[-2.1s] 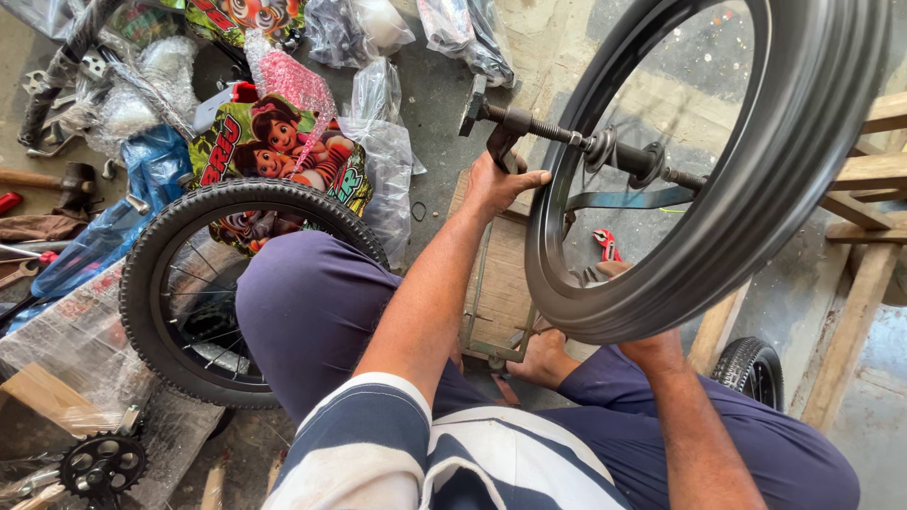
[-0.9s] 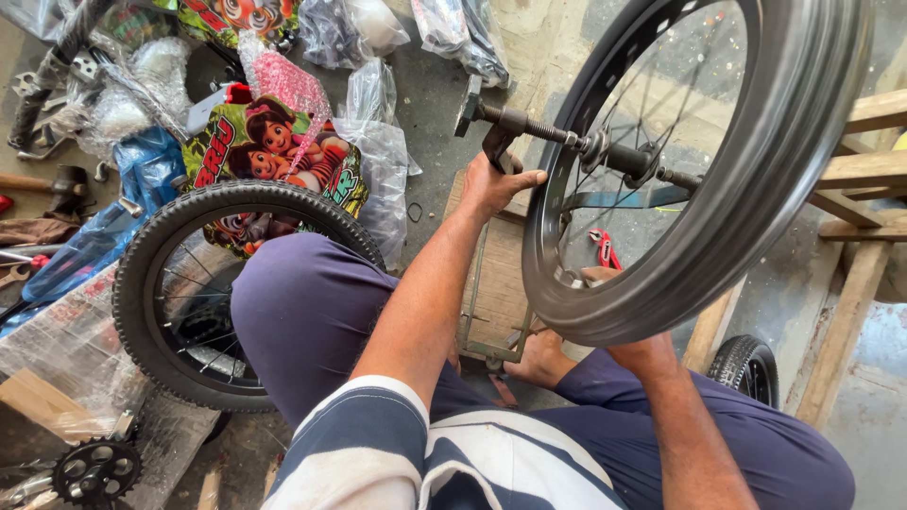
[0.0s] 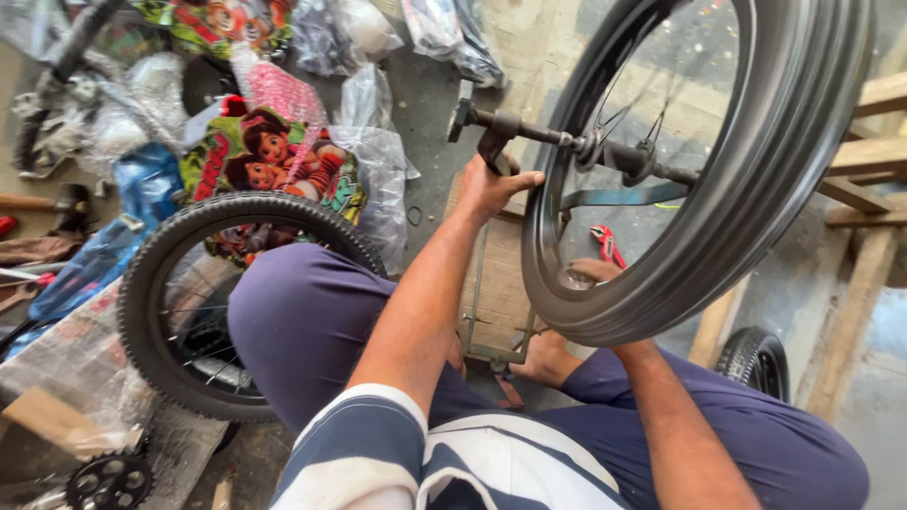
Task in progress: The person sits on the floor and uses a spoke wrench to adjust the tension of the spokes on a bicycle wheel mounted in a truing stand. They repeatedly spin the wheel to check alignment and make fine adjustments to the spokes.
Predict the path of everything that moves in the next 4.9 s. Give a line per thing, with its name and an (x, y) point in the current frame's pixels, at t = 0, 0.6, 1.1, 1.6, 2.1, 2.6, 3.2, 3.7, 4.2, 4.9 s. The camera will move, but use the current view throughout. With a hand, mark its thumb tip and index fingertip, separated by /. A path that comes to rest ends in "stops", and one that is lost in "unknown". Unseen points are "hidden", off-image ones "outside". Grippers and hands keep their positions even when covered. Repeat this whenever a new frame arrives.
small round metal spoke wrench: (574, 278) (577, 279) (576, 278) (567, 274) (582, 245) (581, 244) (573, 252) stops
left hand: (541, 181)/(512, 176) (544, 180)/(515, 172) (544, 182)/(518, 175) (529, 187)/(477, 167) (540, 231)/(526, 224) (542, 227)/(525, 220) (538, 229)/(524, 223) (540, 227)/(523, 219) (540, 228)/(524, 221) (543, 224)/(530, 216)
right hand: (575, 294)/(576, 267) (593, 272)/(588, 255) (563, 297)/(575, 262) (590, 326)/(588, 302) (585, 235)/(587, 219) (594, 243)/(589, 234) (559, 250)/(582, 243) (569, 251)/(568, 233) (581, 238)/(573, 223) (564, 245)/(588, 217)

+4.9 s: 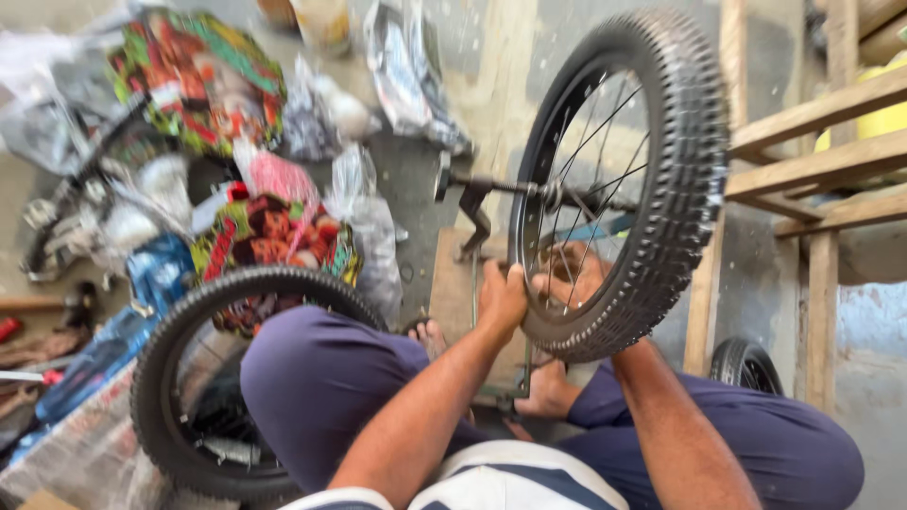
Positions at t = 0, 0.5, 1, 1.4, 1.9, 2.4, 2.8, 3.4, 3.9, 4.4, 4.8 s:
black spoked bicycle wheel with knobby tire: (602, 191) (592, 210) (602, 195) (602, 193) (609, 194) (591, 194) (605, 198) stops
small round metal spoke wrench: (547, 280) (553, 279) (558, 278) (562, 278) (559, 288) (561, 289) (563, 290) (567, 292) (558, 291) (579, 274) (561, 263)
left hand: (517, 266)/(505, 261) (541, 253)/(556, 237) (553, 260)/(553, 248) (560, 265)/(552, 256) (552, 273)/(555, 256) (559, 270)/(552, 252) (571, 289)/(586, 271) (560, 304)/(564, 279) (552, 273)/(550, 270) (544, 251)/(546, 240) (548, 251)/(546, 243)
right hand: (537, 279)/(553, 252) (542, 294)/(544, 275) (569, 291)/(578, 266) (554, 286)/(567, 260) (559, 285)/(558, 270) (532, 339)/(541, 316) (554, 358)/(568, 329) (547, 360)/(559, 336) (564, 299)/(567, 276) (569, 274)/(570, 254) (547, 278)/(554, 262)

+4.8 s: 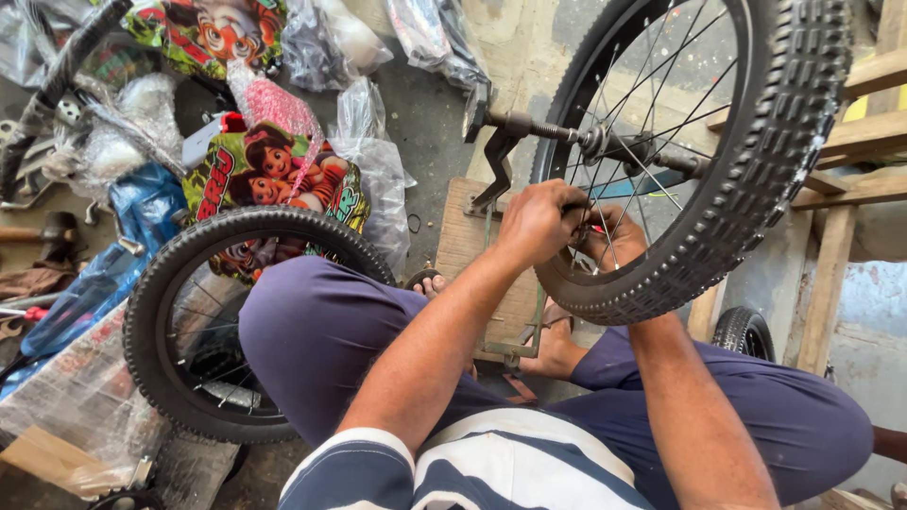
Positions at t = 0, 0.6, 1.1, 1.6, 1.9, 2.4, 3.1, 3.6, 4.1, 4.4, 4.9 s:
black spoked bicycle wheel with knobby tire: (659, 150) (635, 159) (624, 147) (627, 151) (628, 144) (646, 150) (654, 148) (680, 149) (693, 144) (663, 156) (680, 146)
small round metal spoke wrench: (591, 222) (581, 240) (586, 244) (578, 234) (586, 213) (580, 247) (597, 225) hidden hidden hidden hidden
left hand: (585, 210)/(583, 200) (558, 201)/(550, 195) (560, 214)/(543, 197) (557, 206)/(538, 193) (555, 201)/(535, 189) (549, 208)/(526, 194) (540, 198)/(512, 191) (545, 180)/(525, 173) stops
right hand: (575, 238)/(583, 220) (578, 247)/(574, 221) (590, 248)/(581, 224) (589, 236)/(575, 222) (593, 221)/(584, 202) (580, 251)/(586, 235) (605, 220)/(601, 209) (776, 265)/(748, 257) (671, 304)/(693, 272) (625, 310)/(622, 292) (736, 124)/(728, 89)

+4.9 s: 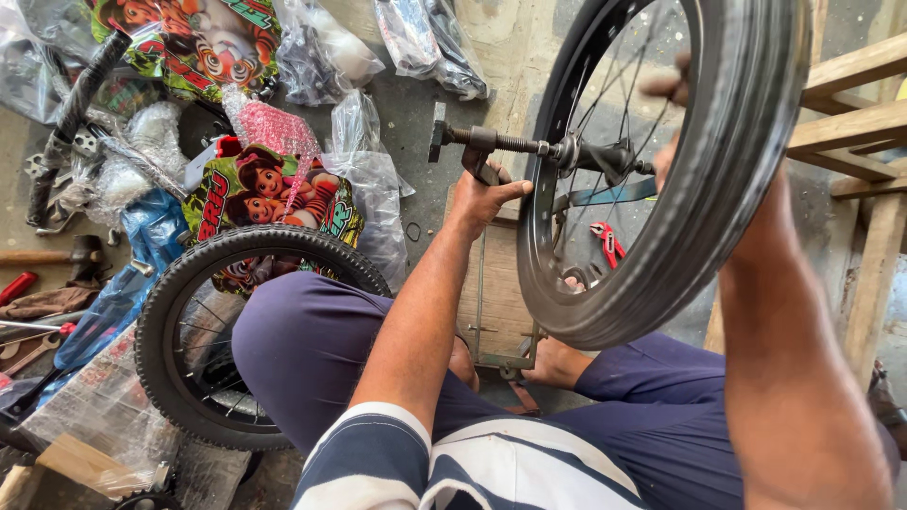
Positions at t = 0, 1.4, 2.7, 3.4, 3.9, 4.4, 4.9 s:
black spoked bicycle wheel with knobby tire: (638, 160) (642, 153) (640, 153) (638, 150) (646, 134) stops
small round metal spoke wrench: hidden (573, 280) (571, 281) (570, 280) (589, 219) (560, 205) (557, 207)
left hand: (530, 187)/(504, 180) (530, 182)/(507, 180) (530, 180)/(508, 176) (525, 180)/(482, 162) (534, 228)/(519, 246) stops
right hand: (692, 137)/(687, 97) (581, 303)/(575, 284) (573, 310)/(572, 281) (572, 336)/(573, 304) (593, 220)/(589, 211) (556, 211)/(568, 201) (556, 220)/(559, 193)

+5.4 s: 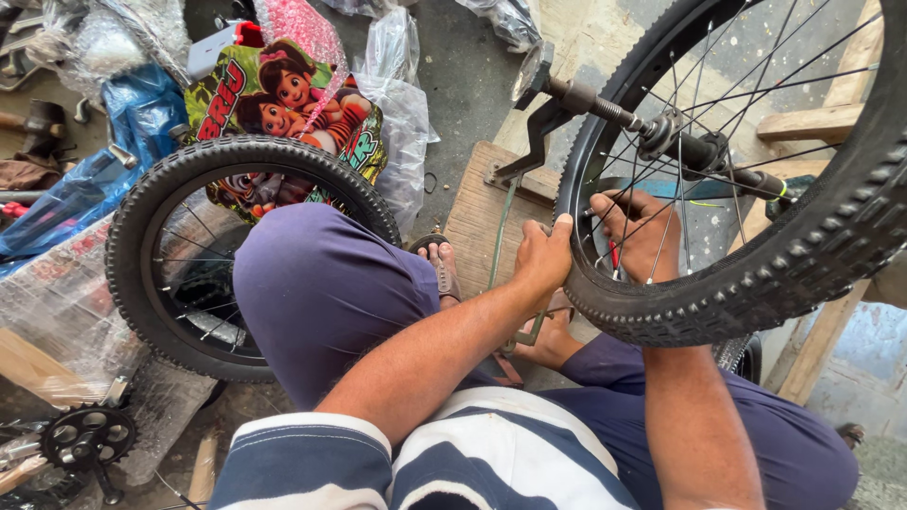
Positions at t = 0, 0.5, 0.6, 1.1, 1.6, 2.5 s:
small round metal spoke wrench: (601, 205) (598, 206) (600, 210) (600, 206) (601, 202) (615, 220)
right hand: (596, 202)/(601, 201) (597, 212)/(602, 190) (601, 212)/(600, 192) (589, 204)/(612, 203) (598, 209)/(601, 198) (618, 214)/(616, 202)

